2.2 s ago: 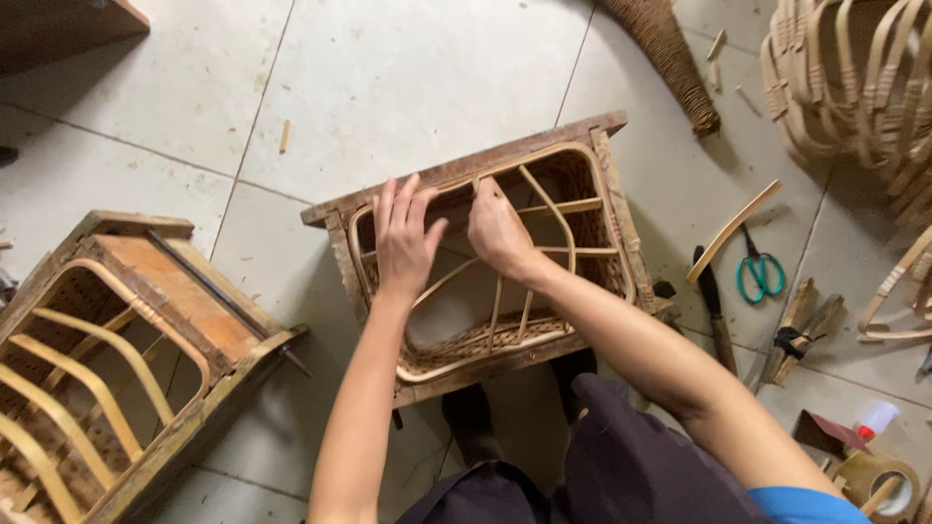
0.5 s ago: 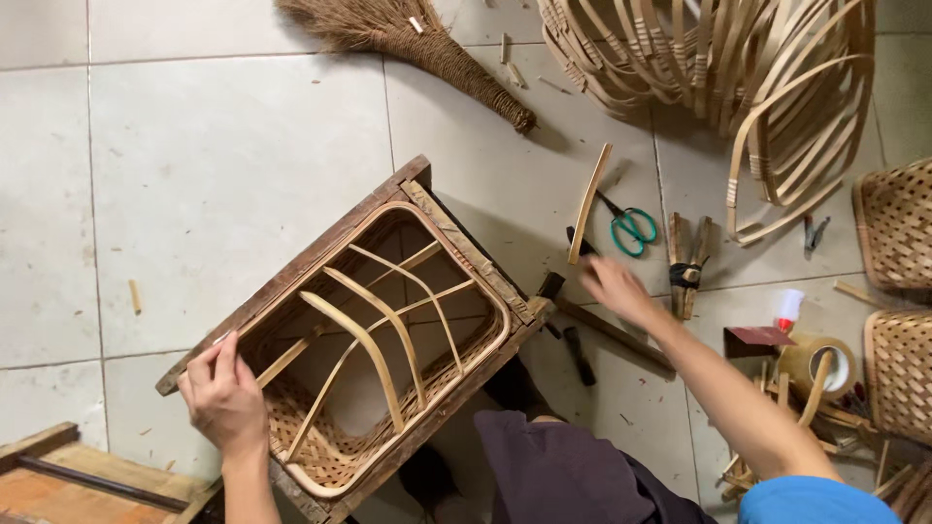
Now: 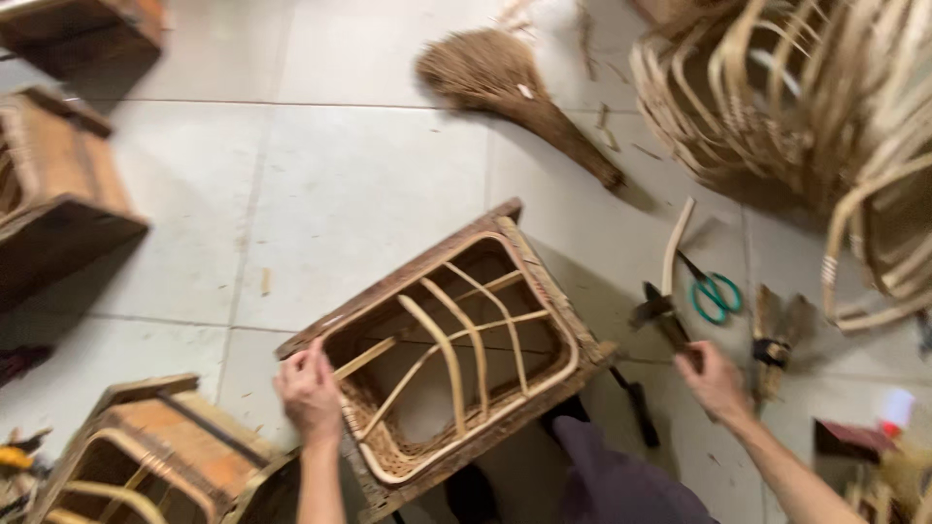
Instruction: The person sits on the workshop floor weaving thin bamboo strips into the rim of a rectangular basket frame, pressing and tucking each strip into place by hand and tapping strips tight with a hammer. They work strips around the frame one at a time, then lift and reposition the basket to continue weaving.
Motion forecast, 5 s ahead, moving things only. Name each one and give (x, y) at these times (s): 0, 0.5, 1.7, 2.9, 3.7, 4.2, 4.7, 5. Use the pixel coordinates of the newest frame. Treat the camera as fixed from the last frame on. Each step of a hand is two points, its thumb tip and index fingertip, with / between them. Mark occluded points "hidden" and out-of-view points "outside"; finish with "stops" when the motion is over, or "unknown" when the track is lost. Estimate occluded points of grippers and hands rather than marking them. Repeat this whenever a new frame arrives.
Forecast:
wooden-handled hammer: (674, 332) (434, 301) (438, 295) (611, 286) (612, 300) stops
curved bamboo strip: (472, 335) (472, 335) (472, 335) (472, 335) (493, 363) hidden hidden hidden
left hand: (323, 359)/(319, 341) (331, 350)/(329, 328) (366, 336)/(367, 308) (342, 353)/(332, 338) (385, 309)/(382, 305) (366, 315)/(362, 309) stops
right hand: (668, 356)/(682, 341) (461, 314)/(452, 298) (471, 311)/(451, 276) (616, 296)/(624, 271) (437, 309)/(446, 308) (416, 321)/(405, 308) (397, 324)/(411, 323) (390, 316)/(404, 318)

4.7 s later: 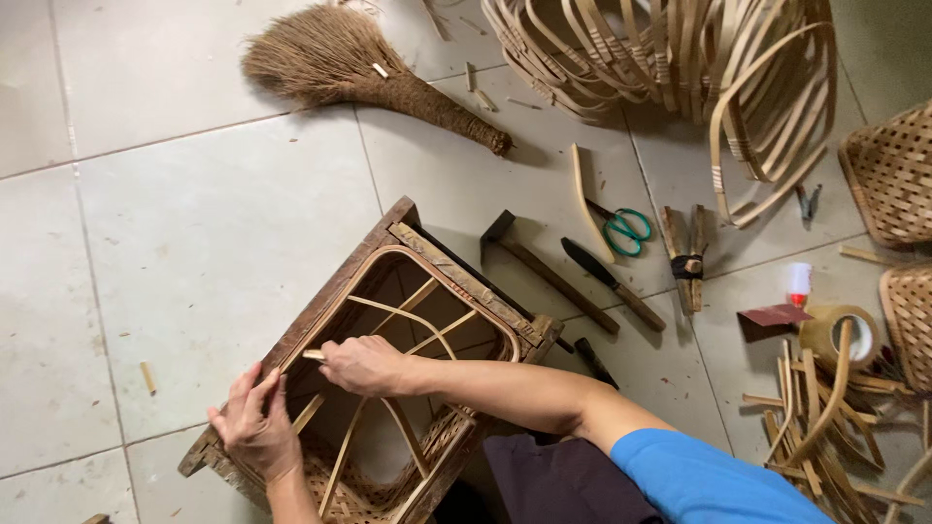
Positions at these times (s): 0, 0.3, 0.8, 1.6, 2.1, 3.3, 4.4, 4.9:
dark-bladed knife: (612, 284) (612, 284) (612, 284) (580, 248) (372, 303) (216, 310) (338, 299) (260, 277)
wide curved bamboo strip: (390, 403) (388, 404) (461, 390) (574, 367) stops
left hand: (280, 378)/(274, 373) (280, 375)/(274, 371) (288, 374)/(280, 367) (257, 424)/(237, 417) (271, 426)/(251, 410) (266, 430)/(249, 428) (293, 427)/(281, 378) (297, 424)/(272, 384)
right hand: (325, 369)/(341, 362) (315, 363)/(332, 358) (433, 222)/(423, 205) (582, 242)/(580, 233) (342, 326)/(329, 322) (263, 386)/(278, 365) (316, 342)/(320, 333) (289, 366)/(305, 346)

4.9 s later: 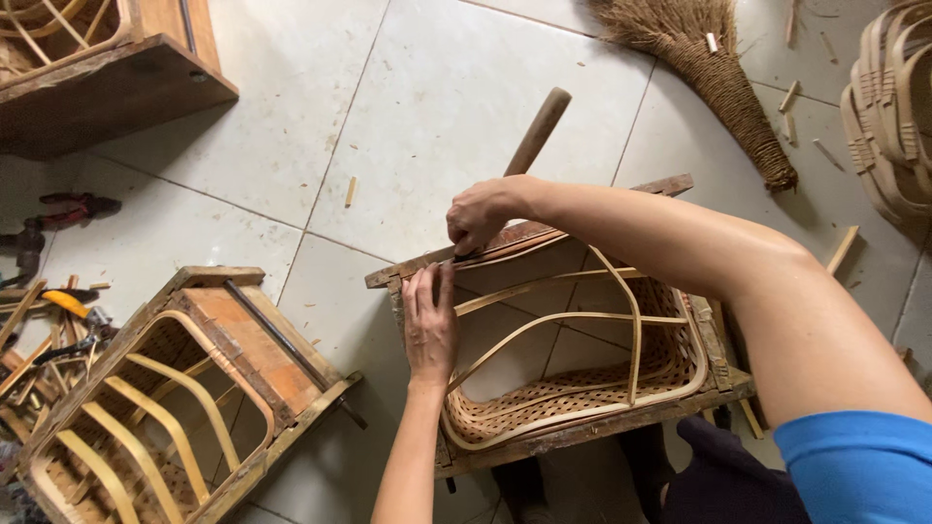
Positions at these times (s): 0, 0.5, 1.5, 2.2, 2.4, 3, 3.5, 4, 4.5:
dark-bladed knife: (517, 167) (507, 161) (795, 336) stops
slightly bent bamboo strip: (843, 250) (843, 250) (822, 267) (820, 241) (696, 271) (593, 330) stops
left hand: (433, 304)/(446, 260) (425, 298)/(426, 265) (558, 439)/(545, 402) (568, 439)/(558, 405) (573, 438)/(560, 407) (578, 438)/(561, 412) (518, 249)/(514, 235) (512, 243)/(510, 237) (483, 373)/(483, 355)
right hand: (459, 254)/(477, 247) (460, 252)/(483, 241) (770, 266)/(785, 263) (780, 170)/(762, 148) (651, 216)/(624, 203) (569, 232)/(563, 237) (555, 246)/(561, 241) (542, 260)/(541, 248) (712, 263)/(711, 260)

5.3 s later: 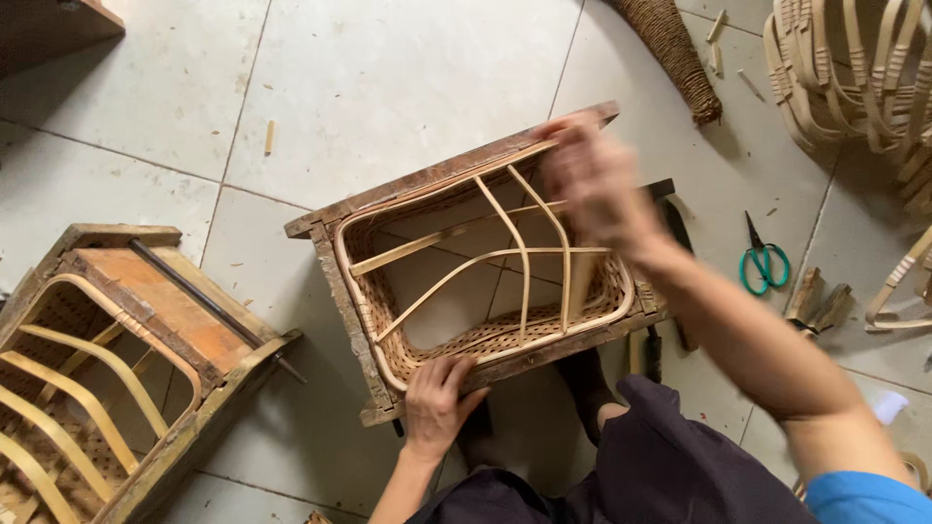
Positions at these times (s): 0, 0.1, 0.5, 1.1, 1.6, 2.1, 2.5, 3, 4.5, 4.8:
wide curved bamboo strip: (635, 352) (635, 352) (635, 352) (635, 352) (635, 352) (635, 352) (635, 352) (705, 215) (457, 291) (445, 286)
curved bamboo strip: (582, 247) (524, 268) (491, 271) (495, 281) (495, 283) (488, 282) (486, 271) stops
left hand: (486, 390)/(470, 360) (488, 391)/(472, 359) (490, 391)/(478, 360) (423, 232)/(413, 209) (414, 209)/(413, 200) (390, 217)/(407, 201) (340, 237)/(340, 224) (353, 232)/(350, 225) (375, 221)/(366, 220) (353, 266)/(318, 245)
right hand: (564, 145)/(550, 147) (498, 165)/(486, 179) (458, 179)/(459, 201) (454, 207)/(459, 202) (450, 222)/(456, 219) (450, 233)/(438, 201) (620, 244)/(632, 239) (662, 148)/(660, 146) (416, 239)/(424, 229) (526, 232)/(512, 196)

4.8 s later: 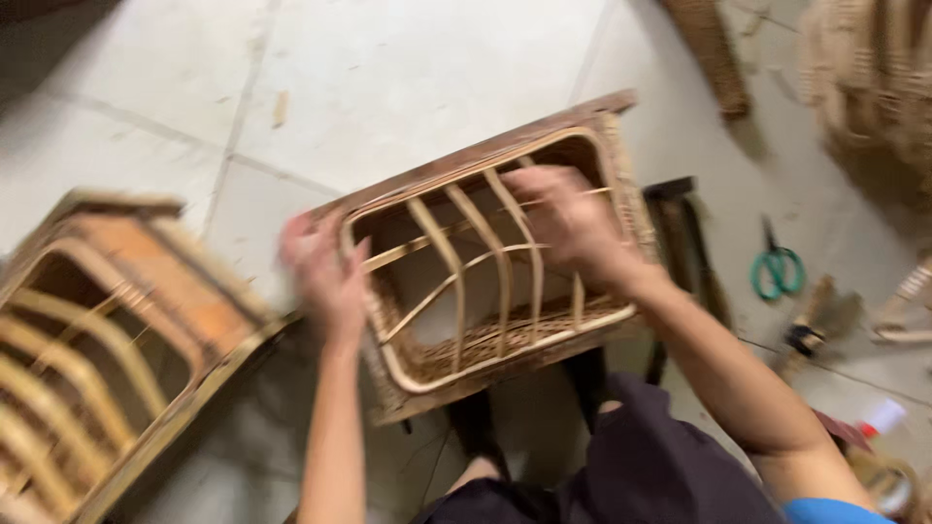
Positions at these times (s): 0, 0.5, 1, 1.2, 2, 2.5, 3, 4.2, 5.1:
wooden-handled hammer: (677, 236) (685, 221) (540, 352) (502, 361) (563, 352) (621, 345) (692, 299) (546, 177) (406, 246)
left hand: (363, 248)/(328, 224) (406, 374)/(376, 345) (396, 351)/(368, 338) (396, 345)/(369, 333) (393, 348)/(369, 334) (386, 352)/(368, 342) (391, 358)/(362, 339) (401, 354)/(374, 337) (409, 349)/(378, 330)
right hand: (543, 223)/(531, 185) (671, 232)/(691, 214) (578, 352)/(552, 331) (540, 366)/(491, 346) (598, 371)/(559, 335) (648, 373)/(628, 335) (697, 328)/(705, 297) (557, 199)/(550, 157) (427, 262)/(397, 239)

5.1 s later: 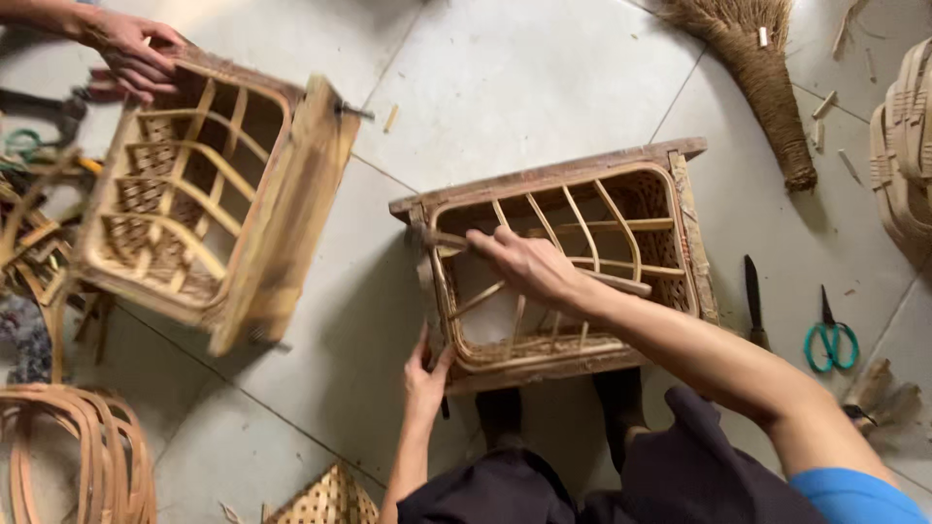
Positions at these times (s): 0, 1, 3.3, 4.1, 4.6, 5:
wooden mold holding a woven basket: (553, 269) (553, 269) hidden (201, 257) (278, 221) (258, 239)
wooden-handled hammer: (478, 245) (545, 209) (669, 312) (596, 262) outside outside
left hand: (451, 349)/(425, 328) (451, 345)/(425, 329) (516, 148)/(513, 115) (297, 209)/(287, 179) (290, 225)/(280, 195) (292, 237)/(281, 210)
right hand: (491, 264)/(470, 238) (560, 230)/(543, 198) unknown

